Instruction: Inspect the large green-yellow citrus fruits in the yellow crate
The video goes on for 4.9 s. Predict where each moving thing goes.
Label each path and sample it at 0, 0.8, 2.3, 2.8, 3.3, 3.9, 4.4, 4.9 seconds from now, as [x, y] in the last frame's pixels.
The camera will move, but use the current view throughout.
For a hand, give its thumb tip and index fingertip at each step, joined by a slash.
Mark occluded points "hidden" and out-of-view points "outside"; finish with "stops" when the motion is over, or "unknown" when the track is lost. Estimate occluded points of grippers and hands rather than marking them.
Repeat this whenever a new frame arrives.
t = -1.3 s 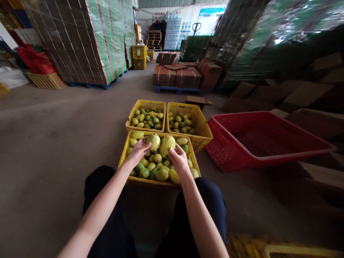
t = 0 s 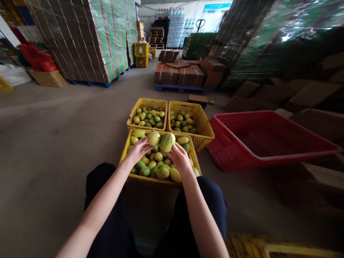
pale green-yellow citrus fruit: [154, 138] [154, 142] [152, 108] hidden hidden hidden hidden hidden
ridged green citrus fruit: [167, 142] [169, 147] [179, 152] [168, 156] [167, 159] hidden hidden hidden
left hand: [150, 138]/[149, 138] [160, 150]/[155, 136] [149, 116]/[151, 122] unknown
right hand: [173, 145]/[170, 142] [160, 153]/[173, 143] [182, 144]/[180, 142] [170, 149]/[169, 150] [170, 145]/[170, 148] [182, 142]/[182, 141] [154, 153]/[159, 153] [163, 136]/[162, 140]

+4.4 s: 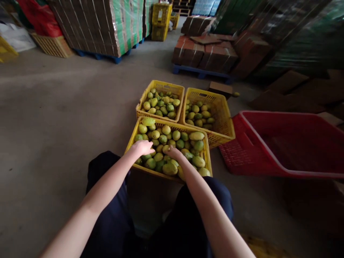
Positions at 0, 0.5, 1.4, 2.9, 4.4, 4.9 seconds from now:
large elongated green-yellow citrus fruit: hidden [171, 133] [204, 151] [212, 150] [206, 151] [207, 149]
right hand: [163, 145]/[168, 146] [176, 129]/[174, 134] [214, 143]/[210, 140] [223, 142]/[217, 141] [215, 143]/[212, 141] [218, 144]/[213, 143]

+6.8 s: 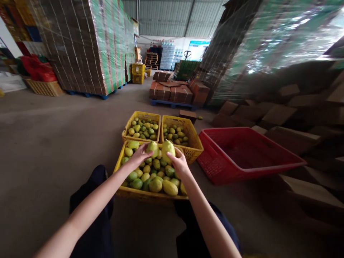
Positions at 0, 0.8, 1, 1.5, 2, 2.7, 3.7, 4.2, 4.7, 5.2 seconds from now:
large elongated green-yellow citrus fruit: [168, 150] [164, 153] [163, 154] [163, 161] [161, 161] [159, 162] [163, 152] [157, 159] [160, 163] [159, 163]
pointed yellow-green citrus fruit: [152, 149] [151, 151] [151, 152] [151, 156] [147, 161] [146, 160] [151, 155] [146, 157] [148, 162] [147, 160]
left hand: [156, 152]/[153, 145] [149, 149]/[149, 147] [149, 150]/[149, 147] [147, 151]/[150, 148] [147, 149]/[151, 154] [145, 147]/[148, 154] [154, 156]/[150, 149] [148, 150]/[147, 150] [153, 158]/[150, 160] [144, 153]/[151, 153]
right hand: [165, 152]/[168, 148] [164, 154]/[165, 149] [161, 151]/[161, 150] [166, 150]/[164, 153] [166, 150]/[160, 155] [159, 152]/[157, 157] [159, 158]/[168, 148] [155, 157]/[157, 154] [157, 160]/[159, 158] [163, 154]/[157, 155]

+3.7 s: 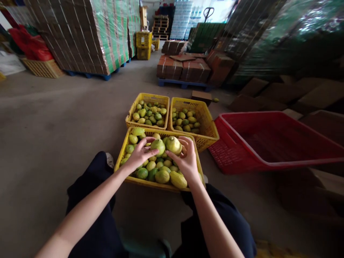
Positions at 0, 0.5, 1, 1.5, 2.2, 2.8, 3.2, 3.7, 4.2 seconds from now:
large elongated green-yellow citrus fruit: [173, 145] [165, 153] [168, 157] [167, 155] [168, 164] [169, 161] [174, 153] [167, 154] [166, 154]
pointed yellow-green citrus fruit: [157, 148] [151, 149] [154, 155] [152, 153] [149, 159] [149, 154] [149, 148] stops
left hand: [160, 150]/[156, 141] [154, 141]/[153, 140] [160, 151]/[156, 152] [149, 144]/[157, 144] [153, 144]/[154, 152] [151, 140]/[154, 142] [148, 139]/[155, 140] [146, 142]/[154, 144] [145, 140]/[152, 143]
right hand: [168, 152]/[179, 139] [163, 150]/[165, 146] [165, 154]/[167, 150] [172, 145]/[165, 147] [172, 150]/[165, 157] [176, 143]/[164, 152] [179, 142]/[170, 146] [169, 143]/[166, 149] [168, 143]/[165, 149]

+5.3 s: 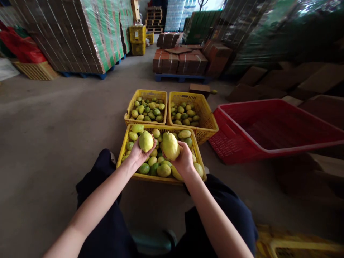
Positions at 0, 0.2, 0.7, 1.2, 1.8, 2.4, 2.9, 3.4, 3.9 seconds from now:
large elongated green-yellow citrus fruit: [170, 146] [169, 148] [171, 148] [170, 154] [171, 147] [170, 149] [172, 154] [208, 144] [212, 148]
pointed yellow-green citrus fruit: [146, 141] [144, 142] [143, 140] [145, 141] [149, 141] [151, 142] [147, 146] [162, 222] [159, 114]
right hand: [175, 140]/[172, 141] [171, 139]/[169, 140] [174, 138]/[168, 140] [172, 140]/[167, 143] [174, 139]/[168, 138] [173, 140]/[167, 138] [174, 142]/[166, 135] [216, 135]/[210, 131] [220, 141]/[213, 134]

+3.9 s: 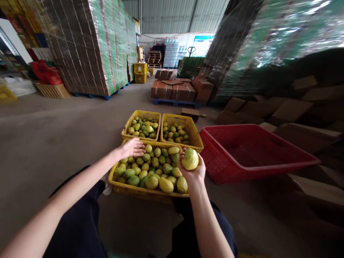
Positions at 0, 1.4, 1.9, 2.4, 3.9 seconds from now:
large bumpy yellow-green citrus fruit: [132, 142] [132, 142] [130, 141] [138, 143] [174, 156]
left hand: [140, 140]/[144, 143] [120, 174]/[120, 172] [121, 169]/[121, 169] [124, 173]/[123, 171] unknown
right hand: [195, 153]/[190, 147] [160, 150]/[161, 152] [133, 146]/[130, 140] [143, 137]/[143, 141] [166, 157]/[169, 155]

